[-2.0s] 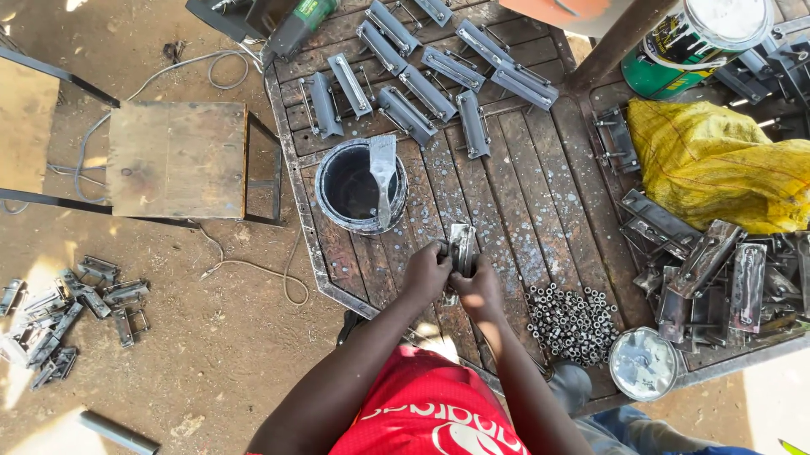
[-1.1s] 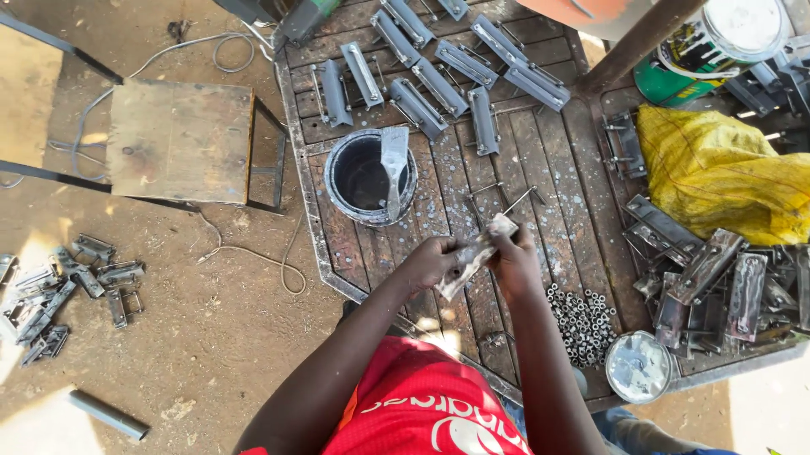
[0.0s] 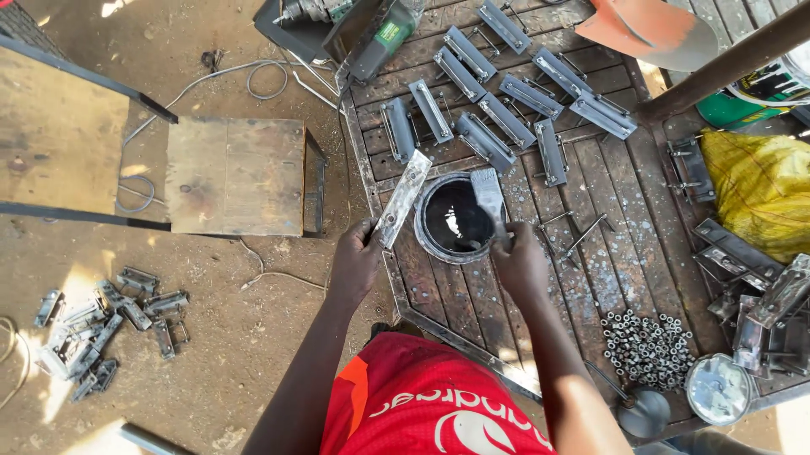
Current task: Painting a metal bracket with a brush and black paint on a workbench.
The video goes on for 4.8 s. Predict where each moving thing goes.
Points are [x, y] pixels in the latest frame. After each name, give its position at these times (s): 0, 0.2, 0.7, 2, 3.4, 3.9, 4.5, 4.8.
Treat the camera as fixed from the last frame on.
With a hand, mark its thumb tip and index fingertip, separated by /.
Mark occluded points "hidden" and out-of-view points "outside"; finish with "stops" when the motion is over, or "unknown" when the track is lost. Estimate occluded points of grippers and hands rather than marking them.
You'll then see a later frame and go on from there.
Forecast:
metal angle bracket with holes: [402, 198] [406, 178] [412, 156] [419, 182] [443, 201] [440, 205] [408, 183] [410, 184]
paint-covered paintbrush: [492, 206] [508, 191] [476, 201] [477, 223] [522, 206] [534, 213] [491, 205] [447, 207]
left hand: [382, 232]/[388, 230] [380, 208]/[387, 207] [381, 182]/[388, 180] [385, 194]/[393, 193] [403, 198]/[407, 213] [396, 192]/[399, 206] [361, 186]/[367, 196] [364, 187]/[368, 197]
right hand: [493, 243]/[503, 229] [520, 208]/[528, 197] [484, 203]/[480, 191] [477, 230]/[481, 218] [534, 199]/[529, 208] [548, 208]/[541, 215] [491, 201]/[490, 204] [447, 215]/[447, 203]

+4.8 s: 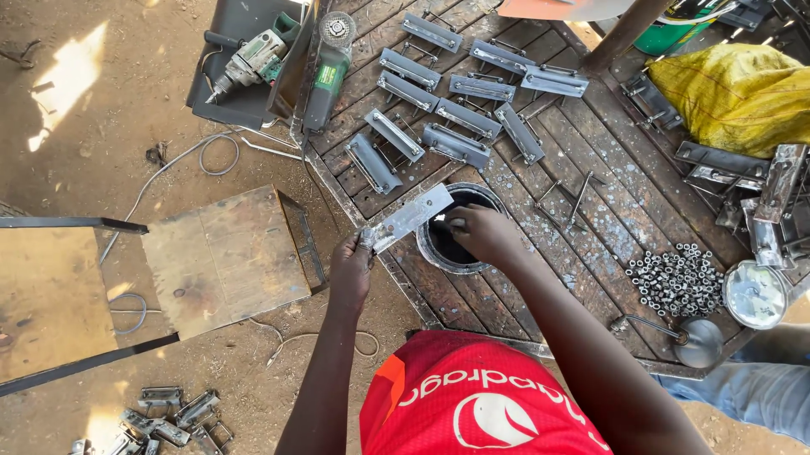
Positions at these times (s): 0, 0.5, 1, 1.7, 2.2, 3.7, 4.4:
metal angle bracket with holes: [410, 217] [414, 217] [429, 226] [446, 228] [448, 227] [457, 231] [461, 186]
paint-covered paintbrush: [451, 224] [455, 225] [519, 208] [513, 202] [489, 209] [558, 191] [504, 267]
left hand: [367, 236]/[374, 245] [373, 233]/[383, 242] [395, 234]/[406, 243] [411, 234]/[423, 243] [410, 231]/[420, 239] [416, 251]/[402, 262] [444, 207]/[440, 213]
right hand: [454, 232]/[449, 220] [455, 233]/[456, 219] [548, 195]/[534, 206] [542, 185]/[535, 192] [515, 192]/[508, 199] [590, 185]/[579, 183] [522, 292]/[506, 270]

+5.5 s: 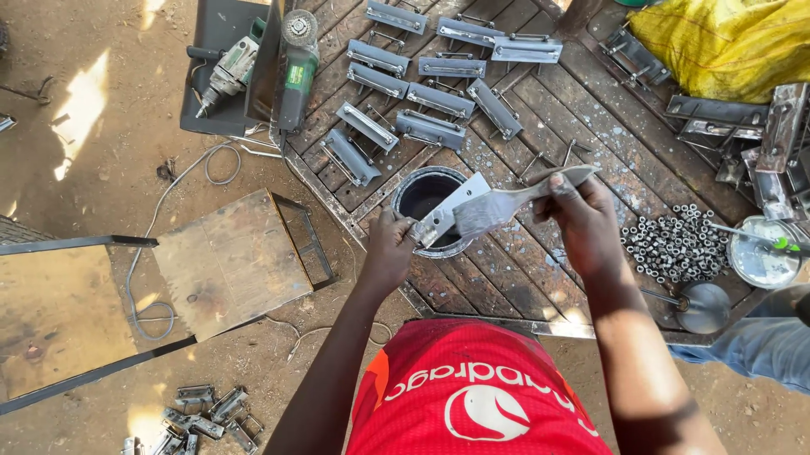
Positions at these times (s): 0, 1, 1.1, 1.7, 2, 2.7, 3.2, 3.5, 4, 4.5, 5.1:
metal angle bracket with holes: [451, 210] [449, 210] [451, 210] [439, 208] [442, 199] [445, 199] [447, 203] [440, 220] [442, 232] [445, 223] [461, 222]
paint-covered paintbrush: [519, 198] [529, 181] [507, 194] [583, 159] [504, 211] [532, 193] [568, 148] [536, 177] [510, 188] [565, 196] [544, 202]
left hand: [415, 232]/[415, 238] [413, 226]/[418, 233] [412, 226]/[418, 233] [394, 224]/[398, 217] [403, 224]/[404, 229] [404, 228]/[407, 234] [404, 237]/[409, 240] [407, 243]/[411, 244] [407, 251]/[413, 256] [414, 243]/[412, 245] [458, 233]/[448, 230]
right hand: [554, 181]/[538, 182] [567, 163]/[553, 162] [540, 175]/[531, 176] [626, 155]/[618, 161] [543, 198]/[524, 194] [571, 188]/[558, 181] [603, 150]/[590, 144] [575, 164]/[559, 161] [542, 166]/[532, 167] [574, 168]/[574, 178] [465, 230]/[470, 226]

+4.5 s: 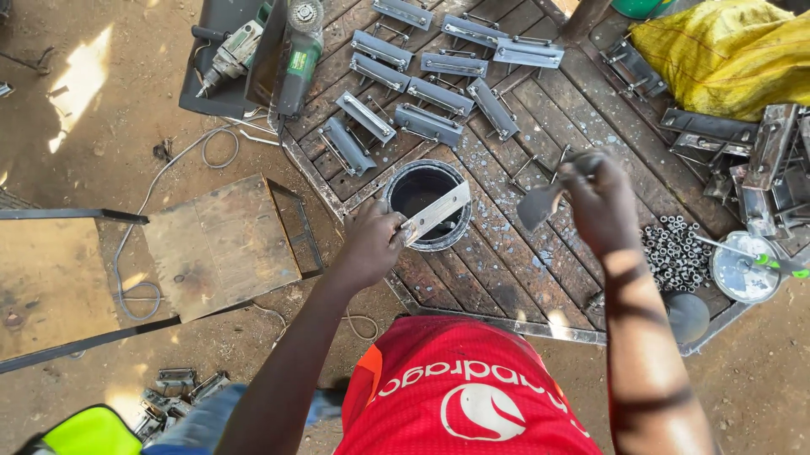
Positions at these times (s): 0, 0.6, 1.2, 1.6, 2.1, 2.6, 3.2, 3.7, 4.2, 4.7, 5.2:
metal angle bracket with holes: [434, 214] [450, 213] [460, 185] [448, 196] [451, 200] [454, 206] [462, 202] [461, 190] [464, 191] [453, 191] [442, 201]
paint-covered paintbrush: [553, 193] [532, 197] [533, 197] [468, 225] [528, 195] [549, 183] [504, 186] [497, 190] [478, 198] [568, 171] [520, 184]
left hand: [402, 232]/[401, 234] [446, 223]/[436, 220] [451, 203]/[455, 222] [424, 219]/[431, 219] [420, 216]/[429, 213] [415, 221]/[426, 221] [427, 211]/[435, 209] [426, 210]/[436, 206] [428, 207]/[439, 207] [413, 210]/[421, 213] [404, 222]/[409, 225]
right hand: [563, 166]/[563, 176] [453, 220]/[458, 217] [463, 214]/[463, 216] [458, 225]/[455, 216] [564, 159]/[545, 186] [567, 157]/[569, 172] [522, 190]/[517, 177] [495, 199]/[494, 182] [478, 205]/[475, 190] [574, 178]/[575, 162] [521, 192]/[517, 187]

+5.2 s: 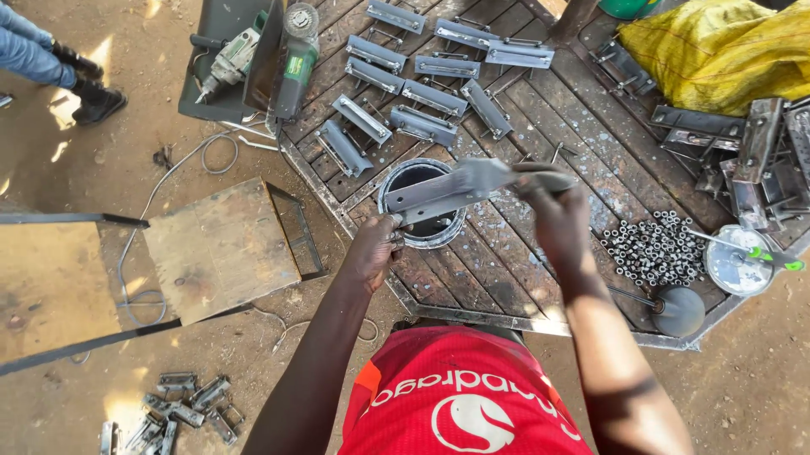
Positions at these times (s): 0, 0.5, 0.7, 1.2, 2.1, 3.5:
metal angle bracket with holes: [437, 197] [439, 197] [445, 192] [461, 189] [463, 177] [474, 185]
paint-covered paintbrush: [511, 178] [546, 161] [563, 161] [560, 161] [533, 146] [546, 158]
left hand: [399, 218]/[405, 221] [396, 232]/[401, 232] [407, 232]/[411, 230] [426, 221]/[428, 220] [436, 205]/[439, 204] [443, 206]/[436, 198]
right hand: [513, 186]/[508, 181] [551, 170]/[548, 159] [570, 169]/[567, 157] [566, 169]/[560, 158] [549, 144]/[542, 138] [570, 139]/[556, 147]

